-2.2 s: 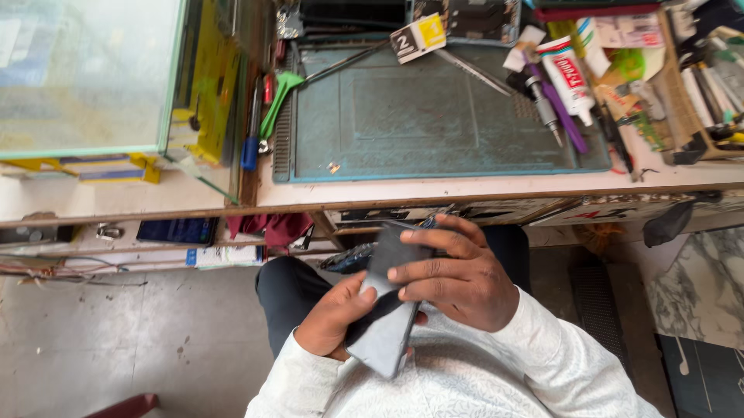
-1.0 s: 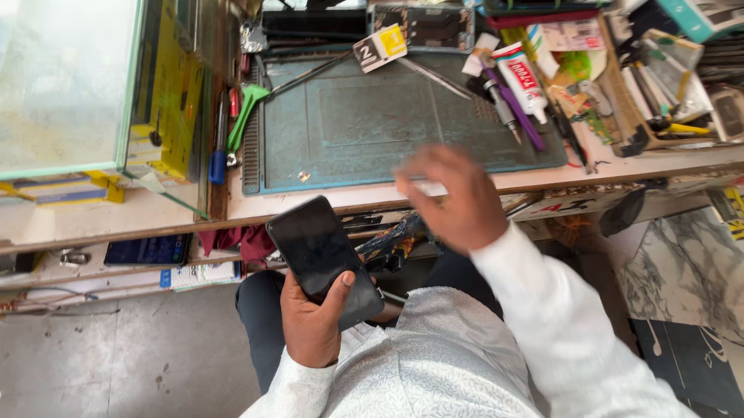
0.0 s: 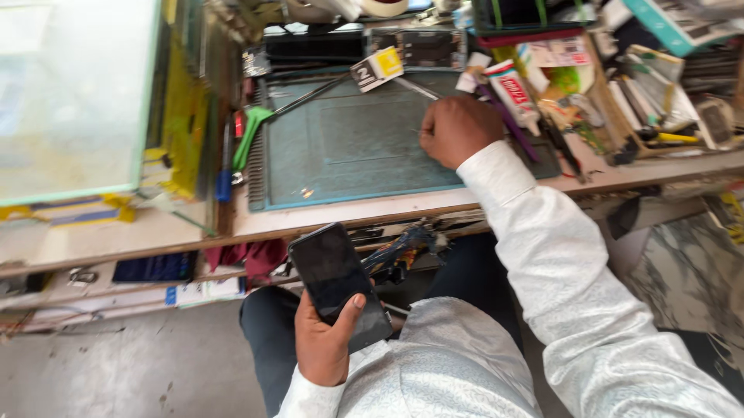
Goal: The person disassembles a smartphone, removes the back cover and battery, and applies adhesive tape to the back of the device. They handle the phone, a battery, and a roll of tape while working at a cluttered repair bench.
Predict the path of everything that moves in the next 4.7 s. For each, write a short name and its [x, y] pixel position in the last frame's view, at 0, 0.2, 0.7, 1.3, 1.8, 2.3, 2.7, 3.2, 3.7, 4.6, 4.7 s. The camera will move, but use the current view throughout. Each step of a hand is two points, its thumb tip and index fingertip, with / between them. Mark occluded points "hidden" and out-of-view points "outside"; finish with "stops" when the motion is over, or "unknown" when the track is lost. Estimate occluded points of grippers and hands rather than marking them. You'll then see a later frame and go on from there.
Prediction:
black smartphone: [339, 286] [342, 286] [330, 292] [348, 249] [349, 247] [349, 249] [348, 250] [331, 255] [338, 270] [371, 305] [366, 304]
small SIM card tray: hidden hidden hidden [398, 276] [404, 276] [403, 280] [404, 279] [357, 191] [318, 118] [329, 115] [329, 115]
left hand: [362, 298]/[347, 276] [362, 297]/[347, 274] [351, 300]/[335, 280] [374, 263]/[356, 247] [375, 259]/[358, 242] [374, 262]/[357, 244] [372, 263]/[356, 245] [356, 267]/[335, 245] [361, 280]/[344, 260] [368, 310]/[373, 267] [368, 309]/[373, 265]
right hand: [424, 137]/[430, 136] [345, 142]/[351, 139] [185, 155]/[199, 150] [405, 280]/[400, 276] [411, 272]/[406, 273] [411, 275]/[409, 275] [407, 281]/[408, 272] [396, 174]/[400, 173] [318, 112]/[331, 107] [385, 273]/[356, 238] [403, 236]/[389, 201]

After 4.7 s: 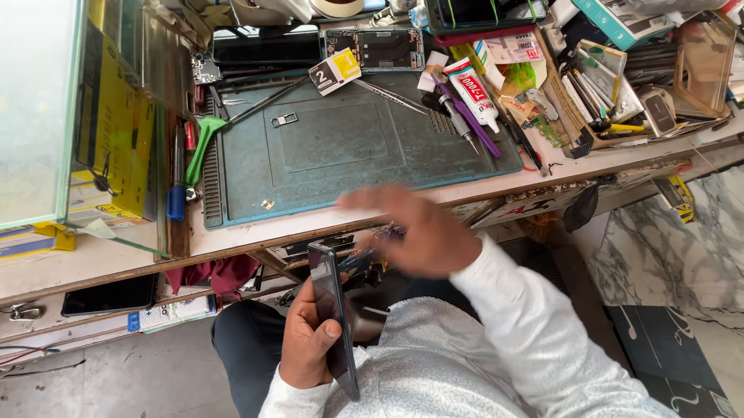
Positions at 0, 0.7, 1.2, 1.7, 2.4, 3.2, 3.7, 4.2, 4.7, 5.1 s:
black smartphone: [334, 316] [334, 317] [331, 315] [331, 314] [331, 312] [328, 279] [343, 350] [345, 323] [327, 154] [319, 156]
flat black pry tool: [431, 101] [431, 101] [431, 101] [436, 105] [444, 96] [395, 310] [387, 325] [427, 275] [450, 144] [391, 127]
grey precision screwdriver: [459, 123] [459, 123] [459, 123] [459, 123] [463, 104] [438, 106] stops
left hand: [334, 322]/[341, 273] [338, 315]/[337, 276] [334, 311]/[331, 271] [335, 308]/[332, 271] [336, 304]/[332, 271] [323, 277]/[313, 251] [316, 358]/[316, 337] [340, 330]/[329, 309] [318, 160]/[310, 137] [312, 165]/[306, 146]
right hand: [367, 244]/[351, 208] [448, 117]/[452, 100] [456, 126]/[463, 110] [444, 116]/[441, 93] [449, 88]/[458, 69] [376, 338]/[385, 317] [396, 365]/[397, 343] [434, 304]/[434, 249] [427, 153]/[431, 141] [392, 145]/[392, 132]

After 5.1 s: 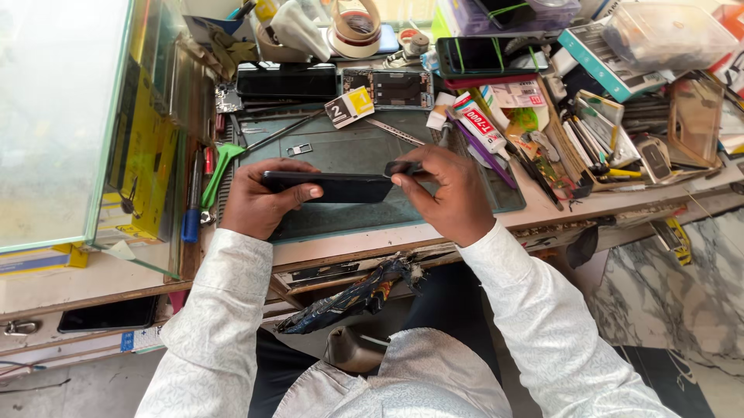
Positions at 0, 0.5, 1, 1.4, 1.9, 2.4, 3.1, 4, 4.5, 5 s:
black smartphone: [328, 186] [329, 189] [328, 190] [329, 190] [329, 192] [328, 192] [326, 190] [323, 190] [300, 192] [335, 170]
flat black pry tool: [403, 168] [400, 168] [405, 172] [406, 170] [411, 169] [405, 173] [389, 183] [370, 191] [305, 196] [322, 149]
left hand: [321, 193]/[316, 176] [324, 201]/[317, 181] [324, 201]/[318, 182] [325, 202]/[319, 183] [324, 205]/[319, 185] [324, 205]/[317, 185] [326, 205]/[318, 181] [327, 207]/[318, 180] [323, 201]/[316, 176] [346, 178]/[331, 148]
right hand: [398, 179]/[398, 167] [393, 179]/[393, 168] [396, 182]/[394, 170] [397, 181]/[397, 169] [400, 184]/[403, 172] [396, 184]/[397, 173] [392, 188]/[383, 173] [386, 190]/[367, 173] [330, 195]/[314, 179] [336, 147]/[332, 134]

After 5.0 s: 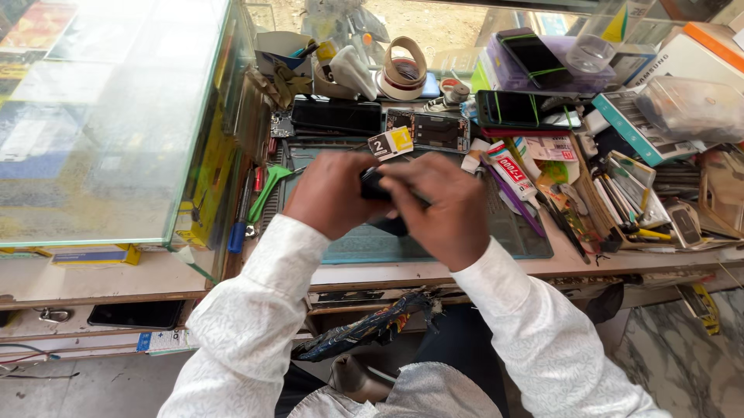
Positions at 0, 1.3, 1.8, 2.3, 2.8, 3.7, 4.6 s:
black smartphone: [381, 200] [430, 197] [437, 192] [432, 196] [432, 169] [451, 188] [458, 197]
flat black pry tool: [378, 181] [456, 165] [461, 155] [448, 168] [457, 152] [470, 167] [541, 159]
left hand: [391, 208]/[380, 180] [463, 183]/[436, 163] [466, 172]/[434, 162] [465, 182]/[443, 149] [446, 188]/[416, 145] [448, 211]/[435, 172] [452, 221]/[441, 179]
right hand: [391, 180]/[389, 169] [478, 164]/[465, 145] [476, 164]/[474, 150] [474, 172]/[468, 156] [477, 165]/[476, 151] [475, 173]/[478, 154] [534, 163]/[533, 159]

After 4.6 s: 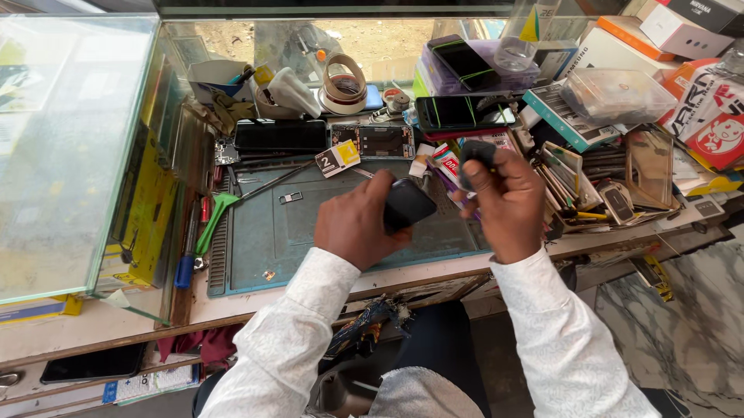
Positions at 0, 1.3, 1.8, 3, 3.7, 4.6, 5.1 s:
black smartphone: [407, 204] [402, 209] [373, 217] [370, 222] [352, 230] [332, 238] [322, 237]
flat black pry tool: [477, 160] [406, 194] [412, 200] [401, 201] [363, 221] [328, 237] [307, 235]
left hand: [405, 228]/[388, 190] [406, 227]/[386, 191] [365, 234]/[375, 195] [367, 251]/[367, 202] [358, 245]/[337, 221] [342, 240]/[332, 223] [333, 244]/[323, 220]
right hand: [470, 165]/[471, 161] [426, 193]/[415, 175] [405, 203]/[404, 188] [400, 203]/[397, 195] [389, 216]/[372, 208] [359, 230]/[340, 221] [337, 232]/[323, 224]

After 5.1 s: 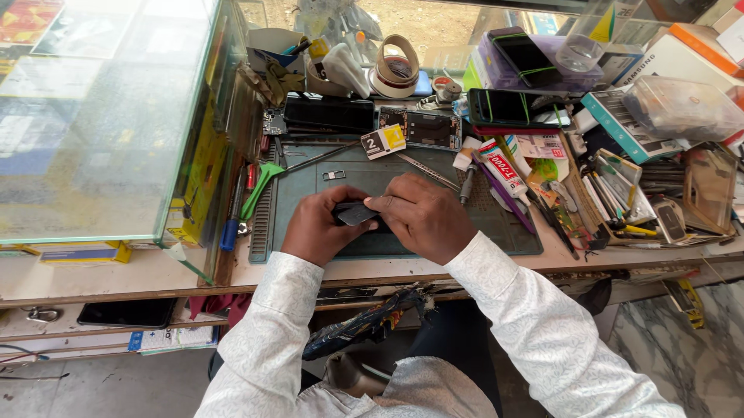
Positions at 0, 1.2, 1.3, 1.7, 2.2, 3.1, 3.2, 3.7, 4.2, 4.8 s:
black smartphone: [366, 218] [400, 187] [401, 185] [403, 185] [401, 184] [392, 172] [390, 172] [387, 177] [387, 191] [389, 193]
flat black pry tool: [355, 214] [440, 157] [439, 158] [435, 150] [423, 152] [394, 153] [391, 153] hidden hidden hidden
left hand: [377, 226]/[369, 202] [411, 190]/[404, 155] [414, 188]/[407, 154] [416, 183]/[414, 149] [427, 171]/[416, 123] [424, 180]/[375, 148] [423, 179]/[375, 147] [430, 185]/[372, 141] [431, 188]/[372, 151] [432, 189]/[378, 149]
right hand: [384, 215]/[372, 204] [430, 166]/[435, 164] [433, 163]/[438, 163] [439, 156]/[441, 144] [442, 160]/[433, 135] [419, 152]/[399, 142] [413, 153]/[393, 142] [404, 159]/[385, 142] [384, 163]/[397, 161] [363, 163]/[366, 160]

